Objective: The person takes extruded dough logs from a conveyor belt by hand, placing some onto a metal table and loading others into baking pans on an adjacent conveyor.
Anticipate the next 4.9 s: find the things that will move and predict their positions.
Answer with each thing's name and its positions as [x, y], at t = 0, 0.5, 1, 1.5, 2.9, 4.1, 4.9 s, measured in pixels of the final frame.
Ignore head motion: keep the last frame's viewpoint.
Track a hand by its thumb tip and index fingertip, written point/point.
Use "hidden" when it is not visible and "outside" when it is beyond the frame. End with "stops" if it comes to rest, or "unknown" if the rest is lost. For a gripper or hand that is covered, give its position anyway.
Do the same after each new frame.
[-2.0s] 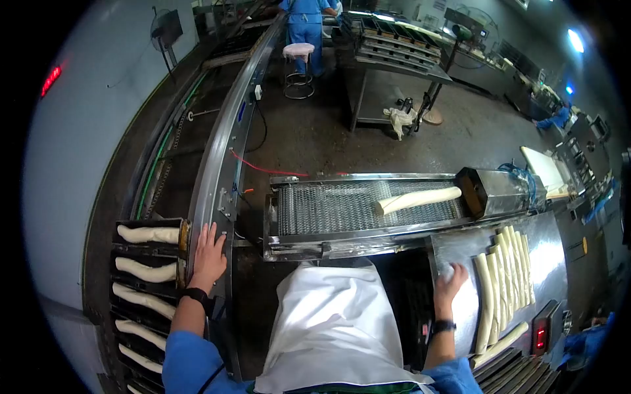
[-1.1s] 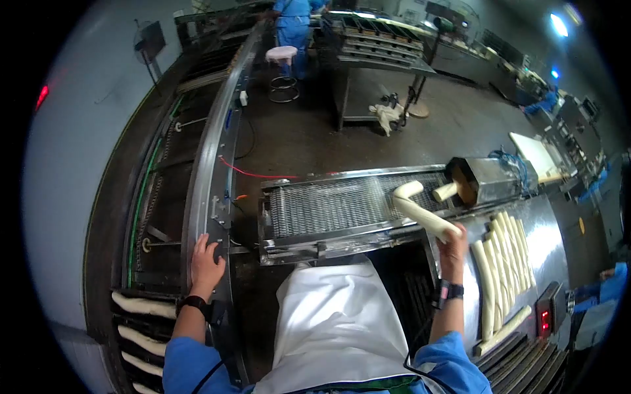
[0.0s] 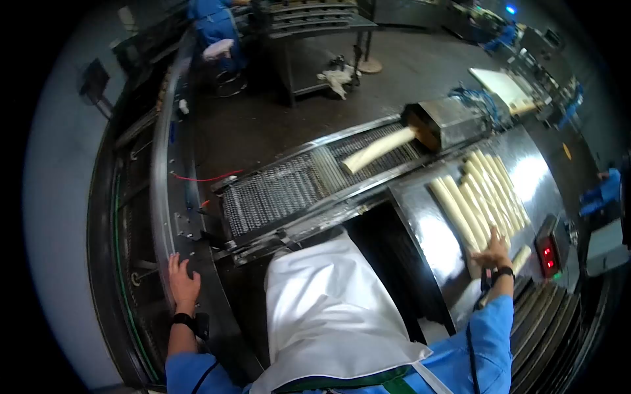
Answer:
dough log: [455, 213] [455, 213] [455, 213] [455, 213] [290, 212] [71, 283] [71, 283]
dough log: [465, 211] [465, 211] [465, 211] [465, 211] [298, 199] [74, 253] [74, 253]
dough log: [476, 210] [476, 210] [476, 210] [476, 210] [329, 187] [81, 224] [81, 224]
dough log: [380, 149] [380, 149] [352, 157] [339, 178] [75, 306] stops
dough log: hidden hidden [415, 142] [415, 142] [415, 142] [320, 152] [100, 194]
left hand: [192, 274]/[186, 261] [195, 264]/[189, 252] [317, 183]/[308, 168] [314, 204]/[305, 191] [190, 280]/[183, 267] [187, 289]/[183, 277] [180, 261]/[178, 251]
right hand: [470, 260]/[495, 225] [453, 261]/[476, 244] [446, 263]/[462, 241] [442, 256]/[456, 231] [340, 132]/[332, 135] [269, 162]/[274, 152] [275, 134]/[267, 114]

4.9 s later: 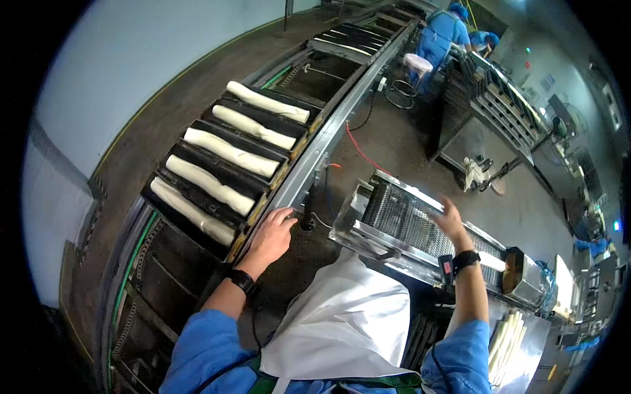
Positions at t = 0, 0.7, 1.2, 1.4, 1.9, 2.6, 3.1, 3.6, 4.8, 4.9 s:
dough log: [267, 102] [267, 102] [270, 107] [238, 131] [224, 161] [538, 71] [538, 71] [538, 71] hidden hidden
dough log: [491, 261] [504, 244] [531, 311] [572, 271] stops
dough log: hidden hidden [542, 233] [542, 233] [542, 233] [544, 220] [550, 247] [542, 301] [586, 247] [586, 247]
left hand: [288, 230]/[293, 221] [304, 211]/[310, 201] [287, 128]/[285, 113] [247, 128]/[229, 137] [208, 164]/[207, 173] [312, 173]/[321, 155] [328, 172]/[335, 164] [334, 171]/[338, 161] [345, 159]/[346, 150] [345, 159]/[346, 149]
right hand: [432, 215]/[438, 193] [476, 249]/[485, 240] [501, 366]/[504, 370] [491, 351]/[498, 348] [499, 294]/[510, 284] [485, 240]/[485, 236] [518, 318]/[517, 314] [502, 355]/[524, 353] [517, 338]/[529, 334] [516, 338]/[530, 333]

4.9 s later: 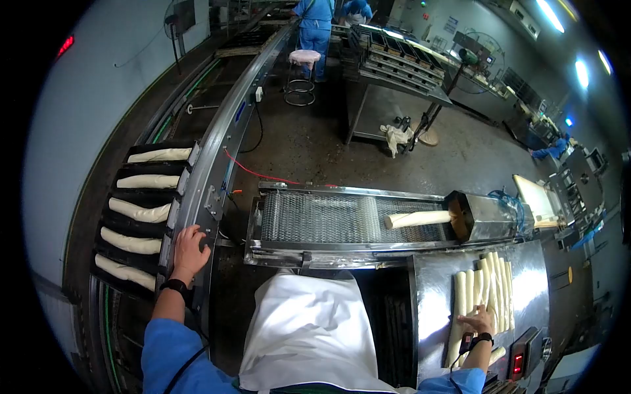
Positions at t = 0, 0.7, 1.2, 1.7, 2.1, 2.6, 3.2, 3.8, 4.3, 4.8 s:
dough log: [418, 219] [418, 219] [390, 215] [369, 214] [346, 219] [318, 214] [440, 271] [441, 290] stops
dough log: hidden hidden [489, 226] [489, 226] [489, 226] [489, 226] [489, 226] [391, 217] [369, 223] [343, 223]
left hand: [204, 247]/[202, 237] [240, 237]/[241, 223] [340, 231]/[339, 211] [335, 235]/[334, 215] [302, 237]/[299, 220] [295, 244]/[285, 235] [418, 247]/[416, 242] [332, 230]/[331, 213] [330, 239]/[329, 225] [305, 235]/[299, 222]
right hand: [459, 321]/[479, 308] [438, 336]/[464, 323] [432, 360]/[464, 357] [441, 334]/[474, 323] [440, 335]/[472, 320] [436, 351]/[465, 334] [440, 314]/[454, 308] [432, 338]/[462, 331] [431, 326]/[461, 311] [425, 342]/[442, 321]

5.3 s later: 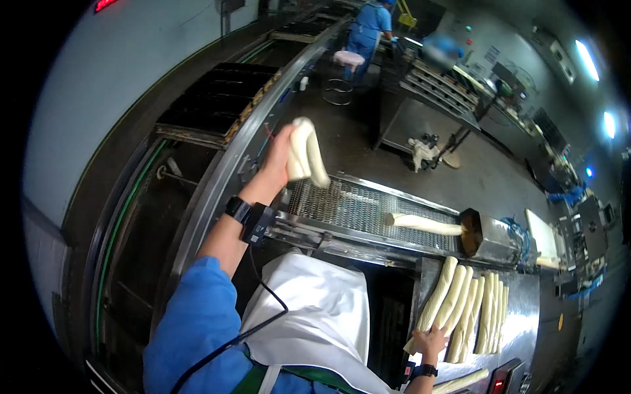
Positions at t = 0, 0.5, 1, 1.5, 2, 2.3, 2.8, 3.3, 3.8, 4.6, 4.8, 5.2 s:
dough log: [460, 299] [448, 290] [236, 64] [171, 123] [171, 123] [171, 123] [176, 108] [194, 89] stops
dough log: [451, 296] [438, 284] [229, 78] [153, 140] [153, 140] [153, 140] [153, 140] [161, 153] [145, 168] [145, 168] [145, 168] hidden
dough log: [437, 295] [426, 285] [249, 101] [160, 153] [151, 174] [152, 171] [143, 143] [143, 143] [143, 143] hidden hidden hidden
dough log: [306, 146] [169, 148] [144, 172] [138, 184] [122, 184] [122, 184] [122, 184] [122, 184] [122, 184] hidden hidden hidden
dough log: [424, 224] [424, 224] [424, 224] [377, 208] [348, 149] [235, 72] [206, 106] [206, 106] [202, 103] [176, 150] [173, 144] [163, 159]
dough log: hidden hidden [398, 231] [398, 231] [398, 231] [398, 231] [398, 231] [417, 158] [413, 128] [494, 235] stops
left hand: [292, 123]/[306, 129] [196, 130]/[193, 134] [183, 148]/[167, 156] [155, 161]/[143, 163] [161, 153]/[153, 165] [160, 184]/[160, 162] [195, 130]/[182, 132] [162, 145]/[154, 159] [218, 91]/[205, 101] [181, 150]/[174, 153] [180, 137]/[173, 138] [274, 143]/[282, 134]
right hand: [416, 335]/[431, 329] [418, 295]/[419, 292] [339, 36]/[329, 38] [326, 203]/[329, 188] [336, 128]/[342, 128] [301, 44]/[305, 36] [319, 124]/[316, 119] [384, 167]/[384, 156] [403, 128]/[406, 130] [463, 230]/[472, 223] [435, 184]/[441, 167] [416, 167]/[415, 159]

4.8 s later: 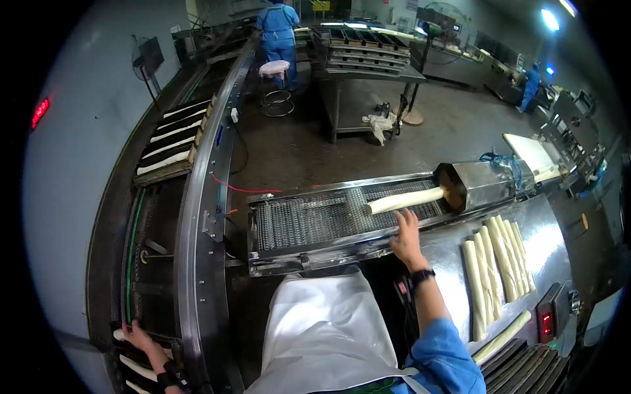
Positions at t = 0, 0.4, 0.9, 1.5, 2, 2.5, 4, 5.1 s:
dough log: [133, 340] [140, 365] hidden hidden hidden hidden hidden hidden
dough log: [404, 200] [405, 202] [461, 258] stops
dough log: hidden hidden [402, 200] [402, 200] [402, 200] [402, 200] [452, 275] [451, 259]
left hand: [131, 319]/[127, 316] [202, 279]/[203, 265] [207, 267]/[205, 255] stops
right hand: [394, 236]/[396, 213] [364, 223]/[360, 211] [468, 307]/[473, 307] [433, 279]/[445, 264] [429, 275]/[447, 258] [411, 250]/[422, 235] [452, 321]/[480, 318] [460, 299]/[489, 266]

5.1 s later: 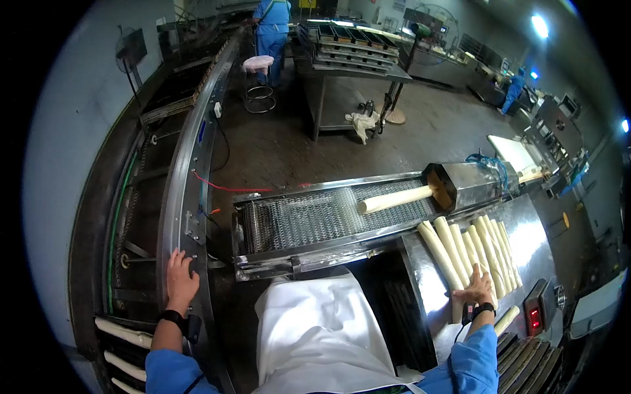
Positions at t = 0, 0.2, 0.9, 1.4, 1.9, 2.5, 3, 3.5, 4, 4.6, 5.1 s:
dough log: [461, 250] [461, 250] [461, 250] [461, 250] [461, 250] [461, 250] [461, 250] [379, 232] [98, 202] [109, 232] [109, 232]
dough log: [452, 250] [452, 250] [452, 250] [452, 250] [452, 250] [452, 250] [452, 250] [387, 213] [103, 213] [108, 256] [108, 256]
dough log: [440, 254] [440, 254] [440, 254] [440, 254] [440, 254] [440, 254] [440, 254] [370, 240] [96, 243] [111, 290] [116, 319]
dough log: [396, 199] [396, 199] [396, 199] [388, 224] [359, 220] [302, 238] [108, 210] [107, 260] [110, 283] [117, 317] [120, 342]
dough log: hidden hidden [366, 195] [366, 195] [366, 195] [366, 195] [366, 195] [366, 195] [366, 195] [336, 190] [176, 125]
left hand: [192, 274]/[189, 261] [193, 275]/[190, 262] [194, 274]/[191, 261] [301, 216]/[298, 196] [294, 228]/[290, 216] [270, 231]/[277, 236] [141, 169]/[148, 171] [121, 226]/[127, 228] [136, 259]/[127, 269] [141, 308]/[128, 306] [126, 293]/[109, 294]
right hand: [452, 296]/[479, 264] [453, 297]/[475, 264] [443, 311]/[467, 295] [444, 304]/[470, 289] [444, 306]/[467, 285] [435, 318]/[447, 296] [433, 311]/[445, 295] [398, 196]/[384, 190] [166, 130]/[168, 119] [255, 229]/[255, 214] [127, 126]/[125, 115]

